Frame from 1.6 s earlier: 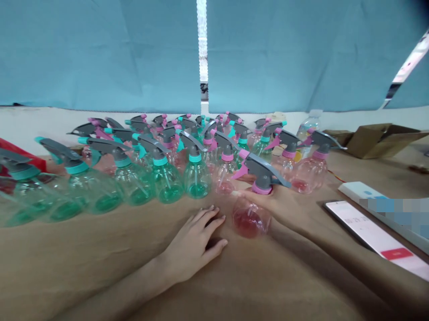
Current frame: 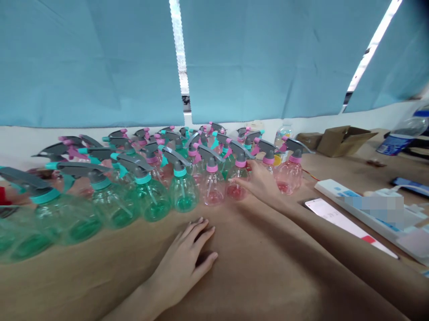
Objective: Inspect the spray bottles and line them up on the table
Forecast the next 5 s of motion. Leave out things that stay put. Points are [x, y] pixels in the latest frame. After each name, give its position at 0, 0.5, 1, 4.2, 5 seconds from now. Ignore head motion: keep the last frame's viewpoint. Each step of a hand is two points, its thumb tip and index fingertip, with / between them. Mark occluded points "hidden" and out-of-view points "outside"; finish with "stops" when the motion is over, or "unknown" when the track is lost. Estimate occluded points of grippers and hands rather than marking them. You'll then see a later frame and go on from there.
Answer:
pink spray bottle with grey trigger: [267, 168] [267, 168] [277, 178] hidden [208, 245]
left hand: [214, 254]/[215, 231] [214, 250]/[215, 229] [240, 252]/[244, 234] [219, 278]/[209, 235] [218, 278]/[208, 235]
right hand: [234, 178]/[243, 164] [272, 171]/[277, 167] [266, 170]/[273, 165] unknown

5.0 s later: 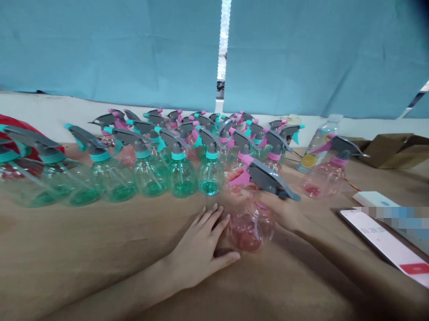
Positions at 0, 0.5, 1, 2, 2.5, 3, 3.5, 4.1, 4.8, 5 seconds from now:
right hand: [243, 191]/[240, 186] [247, 194]/[251, 193] [252, 189]/[258, 197] [245, 184]/[255, 192] [246, 186]/[247, 184] [246, 186]/[247, 185] unknown

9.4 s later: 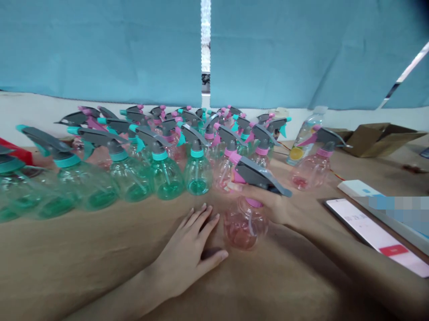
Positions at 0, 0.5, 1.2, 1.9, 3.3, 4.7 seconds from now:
pink spray bottle with grey trigger: [247, 218] [250, 216] [248, 220] [246, 221] hidden [287, 163]
right hand: [233, 186]/[233, 191] [231, 186]/[225, 184] [233, 188]/[224, 178] [229, 205]/[229, 196] unknown

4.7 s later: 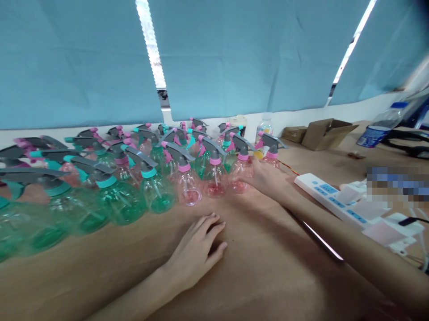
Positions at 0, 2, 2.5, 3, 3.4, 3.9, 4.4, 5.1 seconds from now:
pink spray bottle with grey trigger: [270, 163] hidden [249, 226] [205, 257] [183, 267] [174, 259] [173, 257] [178, 254]
left hand: [223, 244]/[226, 226] [236, 239]/[240, 223] [238, 256]/[219, 209] [203, 291]/[196, 235] [194, 300]/[187, 237] [184, 289]/[181, 239] stops

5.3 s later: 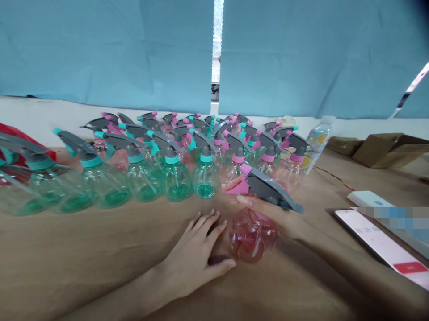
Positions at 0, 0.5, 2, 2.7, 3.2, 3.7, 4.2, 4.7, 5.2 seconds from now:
left hand: [234, 266]/[227, 225] [235, 266]/[227, 225] [235, 265]/[226, 225] [234, 265]/[227, 225] [234, 266]/[227, 225] [235, 264]/[227, 225] [235, 264]/[228, 224] [234, 265]/[226, 225] [257, 273]/[242, 212]
right hand: [239, 201]/[230, 183] [241, 202]/[230, 196] [240, 200]/[234, 184] [242, 203]/[231, 183] [245, 200]/[240, 200] [246, 198]/[240, 197] [243, 196]/[234, 174] unknown

